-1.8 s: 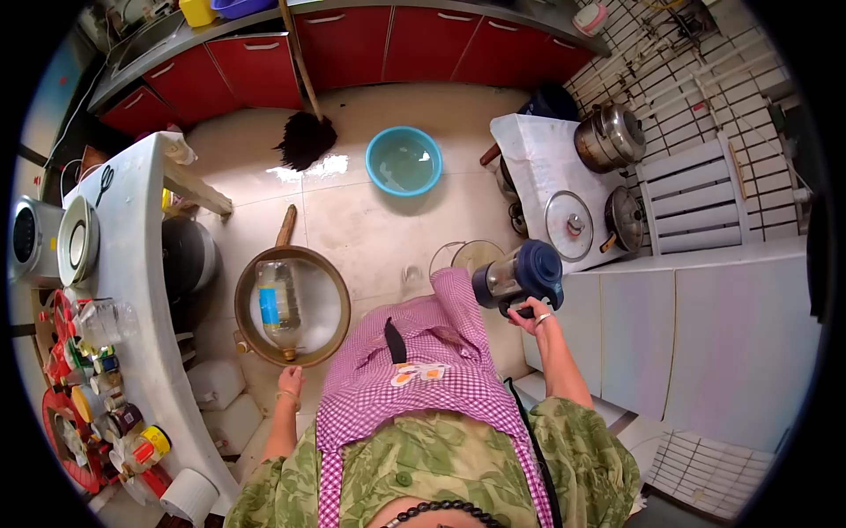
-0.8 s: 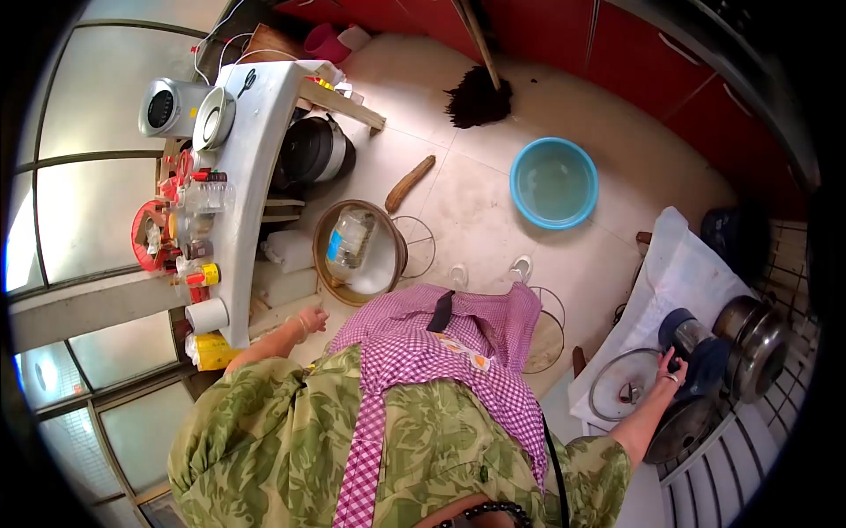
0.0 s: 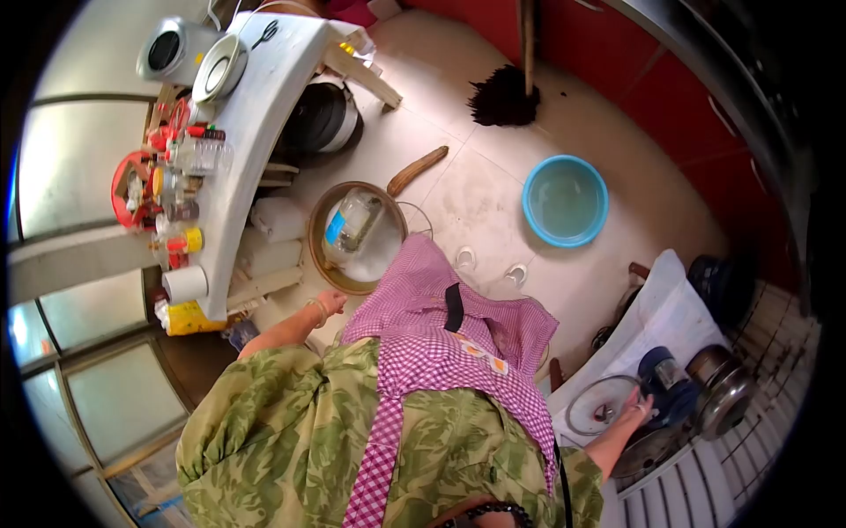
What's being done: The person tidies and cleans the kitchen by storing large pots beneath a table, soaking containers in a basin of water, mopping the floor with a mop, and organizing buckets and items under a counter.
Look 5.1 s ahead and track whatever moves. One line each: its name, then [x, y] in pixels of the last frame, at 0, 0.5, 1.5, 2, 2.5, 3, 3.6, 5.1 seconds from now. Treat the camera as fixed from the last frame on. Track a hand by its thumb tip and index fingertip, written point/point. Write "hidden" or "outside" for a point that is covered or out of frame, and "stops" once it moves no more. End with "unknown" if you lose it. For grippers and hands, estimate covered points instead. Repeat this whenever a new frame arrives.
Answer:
left hand: [346, 296]/[345, 299] [360, 279]/[364, 282] [406, 249]/[412, 251] [383, 227]/[391, 229] [401, 179]/[405, 180] [404, 142]/[406, 143] [394, 117]/[394, 119] [387, 114]/[388, 118]
right hand: [651, 393]/[643, 391] [537, 272]/[541, 273] [487, 162]/[502, 155] [408, 117]/[417, 109] [385, 71]/[388, 68] [370, 89]/[370, 88] [354, 88]/[344, 91] [359, 102]/[357, 92]

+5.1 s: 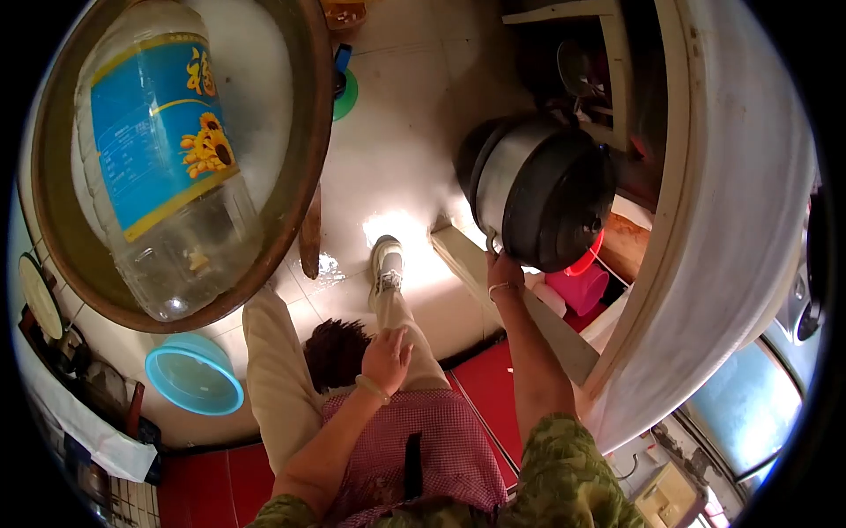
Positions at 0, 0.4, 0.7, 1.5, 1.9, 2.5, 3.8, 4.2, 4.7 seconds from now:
dark metal pot lid: [563, 201] [564, 202] [559, 211] [461, 319] stops
perforated metal steamer pot: [509, 182] [507, 182] [507, 184] [544, 200] [536, 191] [535, 189] [536, 185] [532, 187] [535, 197]
left hand: [408, 344]/[403, 332] [411, 344]/[407, 330] [415, 343]/[409, 327] [413, 344]/[408, 331] [411, 342]/[407, 330] [381, 320]/[372, 304] [398, 320]/[394, 310] stops
right hand: [489, 253]/[502, 261] [485, 252]/[499, 260] [476, 249]/[487, 261] [489, 215]/[499, 227] [475, 202]/[487, 214] [478, 195]/[496, 193] [471, 165]/[479, 149] [494, 137]/[495, 132] [501, 142]/[499, 135]

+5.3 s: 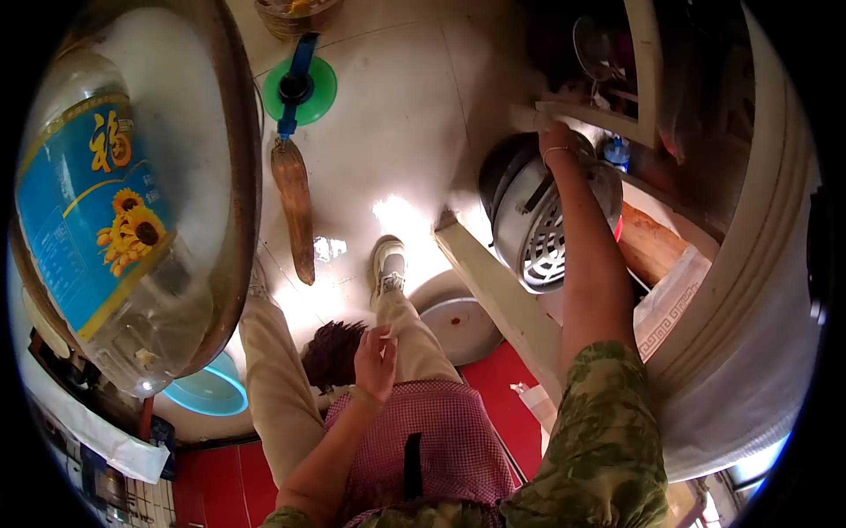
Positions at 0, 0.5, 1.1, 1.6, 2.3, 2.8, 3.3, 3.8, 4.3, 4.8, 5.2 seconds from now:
dark metal pot lid: [459, 329] [459, 329] [459, 329] [459, 329] [455, 329] [456, 333] [455, 362] [437, 315] [613, 231] [599, 231] [592, 225]
perforated metal steamer pot: [550, 216] [564, 215] [570, 204] [538, 232] stops
left hand: [393, 340]/[388, 329] [399, 340]/[394, 328] [392, 348]/[388, 334] [352, 360]/[350, 348] [377, 383]/[374, 372] [376, 386]/[374, 374] [369, 375]/[362, 360] [318, 345]/[338, 338] [366, 348]/[374, 344] [382, 351]/[387, 349] [380, 351]/[386, 349]
right hand: [542, 133]/[546, 122] [534, 180]/[569, 173] [537, 173]/[558, 161] [445, 374]/[442, 375] [443, 297]/[445, 305] [446, 307]/[447, 312] [467, 394]/[469, 386] [522, 380]/[506, 356] [597, 263]/[585, 240] [586, 247]/[576, 226] [573, 241]/[563, 225]

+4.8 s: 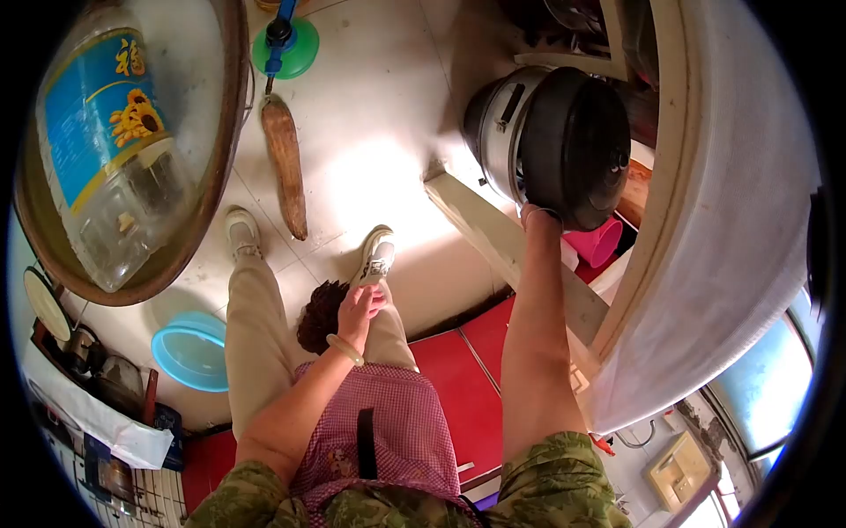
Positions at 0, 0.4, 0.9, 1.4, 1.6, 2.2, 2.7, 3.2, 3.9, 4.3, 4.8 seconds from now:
dark metal pot lid: [578, 149] [573, 147] [572, 128] [571, 138] [568, 141] [567, 157] [569, 157] [558, 149] stops
left hand: [369, 285]/[376, 286] [368, 285]/[375, 287] [367, 284]/[374, 285] [368, 286]/[374, 285] [372, 284]/[378, 284] [386, 282]/[391, 280] [388, 276]/[392, 275] [377, 277]/[383, 275] [367, 271]/[375, 267] [339, 295]/[334, 291] [140, 422]/[147, 409]
right hand: [570, 173]/[558, 154] [557, 171]/[546, 157] [600, 137]/[618, 140] [602, 138]/[620, 147] [602, 136]/[615, 148] [604, 165]/[607, 171] [606, 166]/[613, 175] [503, 118]/[515, 123] [486, 93]/[499, 97] [415, 286]/[423, 281] [390, 375]/[392, 361]

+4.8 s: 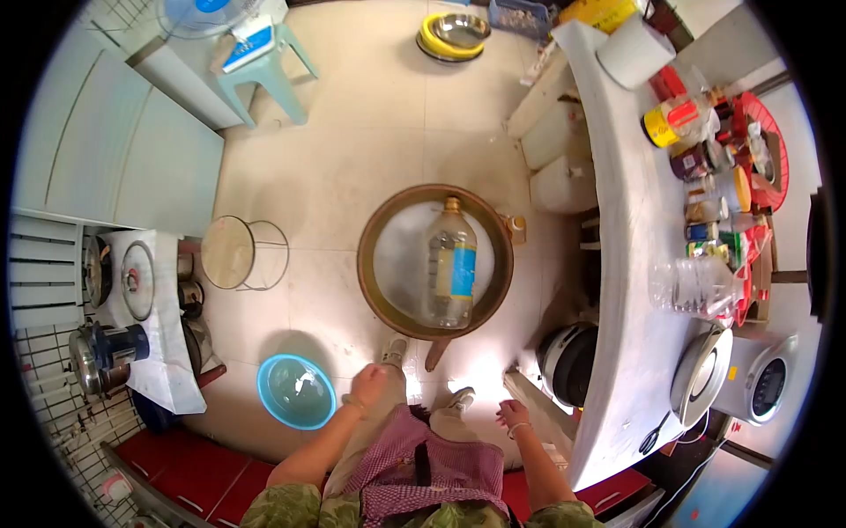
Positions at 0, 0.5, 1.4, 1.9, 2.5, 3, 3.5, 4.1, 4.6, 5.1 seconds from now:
left hand: [382, 371]/[382, 371] [313, 423]/[314, 423] [228, 404]/[232, 412] [209, 267]/[215, 271] [199, 220]/[195, 221] [250, 70]/[250, 76] [335, 32]/[329, 42] [315, 3]/[315, 4] outside outside
right hand: [500, 405]/[500, 405] [507, 434]/[505, 434] [432, 361]/[435, 364] [415, 327]/[413, 333] [411, 225]/[410, 229] [377, 159]/[377, 165] [402, 117]/[400, 122] [462, 81]/[461, 86] [413, 22]/[410, 27] [434, 11]/[432, 16]

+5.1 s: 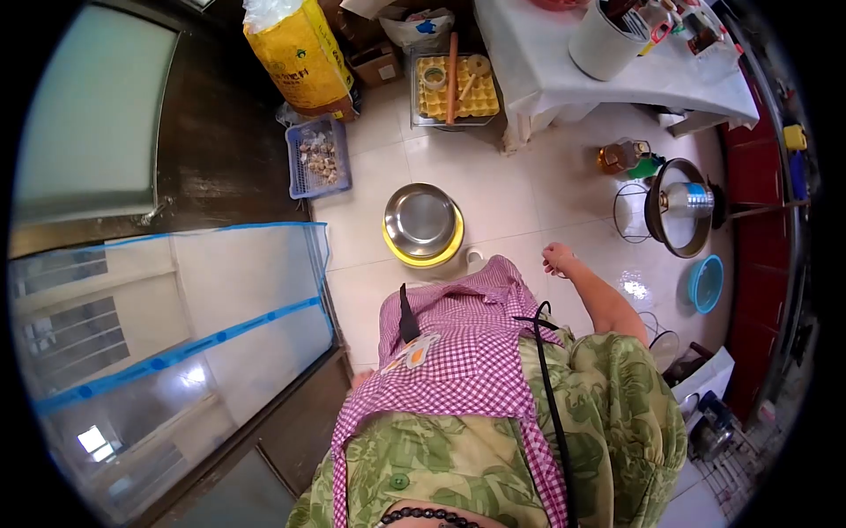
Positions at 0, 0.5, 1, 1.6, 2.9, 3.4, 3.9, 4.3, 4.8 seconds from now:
left hand: [371, 363]/[372, 368] [305, 266]/[308, 270] [309, 269]/[310, 273] [361, 222]/[360, 222] [652, 113]/[668, 95] [666, 105]/[679, 91] stops
right hand: [544, 254]/[543, 254] [550, 273]/[548, 273] [507, 333]/[505, 332] [506, 376]/[502, 375] [596, 262]/[590, 263] [605, 278]/[601, 279] [616, 235]/[611, 236] [621, 235]/[617, 237] [636, 206]/[632, 209]

